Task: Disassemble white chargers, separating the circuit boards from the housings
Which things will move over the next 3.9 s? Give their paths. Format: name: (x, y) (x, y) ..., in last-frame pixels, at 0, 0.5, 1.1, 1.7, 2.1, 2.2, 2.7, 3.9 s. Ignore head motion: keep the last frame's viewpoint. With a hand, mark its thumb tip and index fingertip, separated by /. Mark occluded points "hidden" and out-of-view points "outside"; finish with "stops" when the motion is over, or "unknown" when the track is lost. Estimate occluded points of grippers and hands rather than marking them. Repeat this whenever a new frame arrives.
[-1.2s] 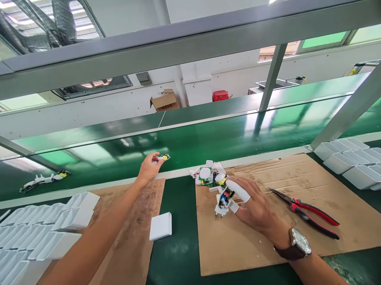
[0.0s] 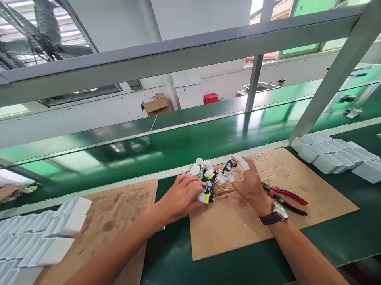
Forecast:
circuit board with yellow transformer and white plug: (227, 169) (215, 187) (211, 195) (210, 202) (208, 206) (207, 205) (186, 201) (189, 206)
left hand: (200, 198)/(202, 191) (200, 197)/(205, 192) (201, 186)/(203, 179) (206, 214)/(205, 186) (206, 220)/(206, 189) (205, 216)/(202, 189) (185, 208)/(176, 194) (188, 212)/(182, 200)
right hand: (233, 171)/(234, 154) (231, 183)/(219, 171) (224, 189)/(213, 186) (219, 202)/(205, 202) (218, 201)/(203, 197) (224, 192)/(211, 182) (216, 196)/(204, 189) (201, 216)/(190, 209)

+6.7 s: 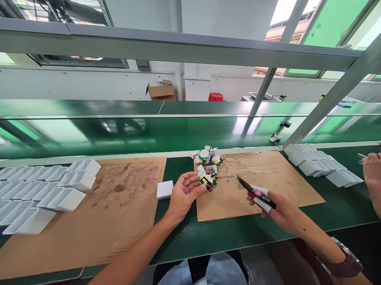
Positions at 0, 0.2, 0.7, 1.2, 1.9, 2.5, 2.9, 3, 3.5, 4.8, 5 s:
circuit board with yellow transformer and white plug: (207, 183) (205, 180) (203, 179) (202, 179) (204, 181) (205, 181) (206, 182) (206, 182) (203, 181) (197, 177) (197, 177)
red and black needle-nose pliers: (256, 193) (244, 196) (234, 190) (234, 189) (234, 190) (234, 189) (234, 188) (233, 188) (232, 188) (225, 187) (225, 188)
left hand: (205, 186)/(195, 175) (203, 185)/(193, 173) (202, 184)/(191, 174) (203, 185)/(192, 175) (204, 186)/(193, 177) (204, 185)/(193, 177) (205, 186)/(194, 178) (205, 186)/(194, 178) (203, 185)/(192, 177) (199, 183)/(186, 176) (199, 183)/(186, 176)
right hand: (262, 205)/(249, 199) (259, 207)/(240, 186) (245, 193)/(240, 198) (242, 190)/(239, 195) (238, 189)/(240, 196) (238, 188)/(239, 194) (240, 185)/(236, 187) (241, 184)/(236, 187) (240, 188)/(239, 192) (238, 189)/(229, 190) (235, 188)/(229, 191)

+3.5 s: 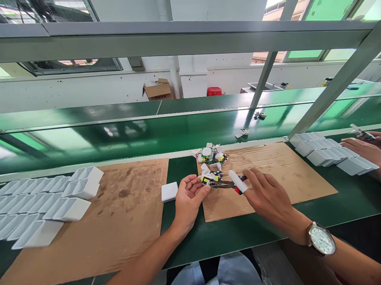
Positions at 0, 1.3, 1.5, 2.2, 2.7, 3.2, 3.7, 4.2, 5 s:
circuit board with yellow transformer and white plug: (208, 180) (200, 177) (201, 177) (201, 178) (201, 178) (202, 177) (203, 179) (208, 183) (216, 194)
red and black needle-nose pliers: (238, 185) (230, 186) (231, 186) (232, 186) (234, 184) (240, 188) (238, 188) (243, 188) (247, 190)
left hand: (208, 186)/(196, 177) (203, 184)/(189, 177) (203, 183)/(190, 176) (204, 184)/(191, 178) (204, 183)/(190, 177) (202, 183)/(190, 177) (205, 184)/(192, 178) (209, 186)/(198, 180) (216, 191)/(205, 184)
right hand: (247, 185)/(246, 190) (245, 187)/(236, 188) (241, 186)/(235, 189) (238, 184)/(236, 190) (245, 183)/(241, 187) (253, 187)/(244, 189) (248, 185)/(244, 190) (249, 185)/(249, 190) (252, 188)/(246, 185)

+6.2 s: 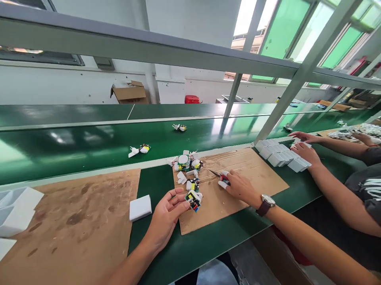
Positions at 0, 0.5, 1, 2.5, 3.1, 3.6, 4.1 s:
circuit board with yellow transformer and white plug: (193, 199) (193, 198) hidden (151, 222) (158, 220) (173, 199) (173, 196)
right hand: (223, 182)/(224, 180) (212, 197)/(207, 190) (210, 202)/(208, 198) (167, 226)/(154, 205) (171, 227)/(159, 210) (181, 208)/(177, 192) (181, 202)/(178, 189)

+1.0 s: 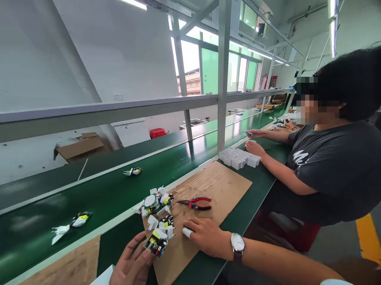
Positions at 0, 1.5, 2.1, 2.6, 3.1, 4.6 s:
circuit board with yellow transformer and white plug: hidden outside outside (137, 259) (137, 254) (138, 268)
white charger housing: (104, 278) (104, 278) (104, 278) outside outside (126, 278)
right hand: (189, 239)/(187, 235) outside/(110, 279) outside/(117, 283) (150, 264)/(140, 246) (150, 256)/(141, 242) (156, 262)/(139, 258)

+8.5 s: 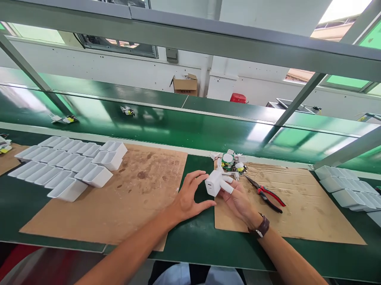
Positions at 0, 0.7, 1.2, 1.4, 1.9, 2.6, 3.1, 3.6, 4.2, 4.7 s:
white charger housing: (214, 184) (211, 193) (211, 193) (211, 193) (210, 193) (211, 194) (211, 194) (218, 180) (204, 197) (202, 196)
left hand: (214, 204)/(208, 176) (217, 209)/(210, 177) (217, 211)/(211, 177) (217, 210)/(211, 177) (215, 211)/(210, 177) (217, 212)/(211, 178) (217, 211)/(211, 178) (197, 180)/(198, 173) (190, 177)/(188, 191) (186, 173)/(189, 171)
right hand: (219, 183)/(216, 180) (214, 189)/(206, 187) (215, 188)/(205, 185) (216, 188)/(207, 185) (216, 188)/(208, 187) (215, 190)/(207, 187) (214, 190)/(208, 188) (221, 189)/(218, 183) (213, 203)/(208, 197) (210, 202)/(203, 201)

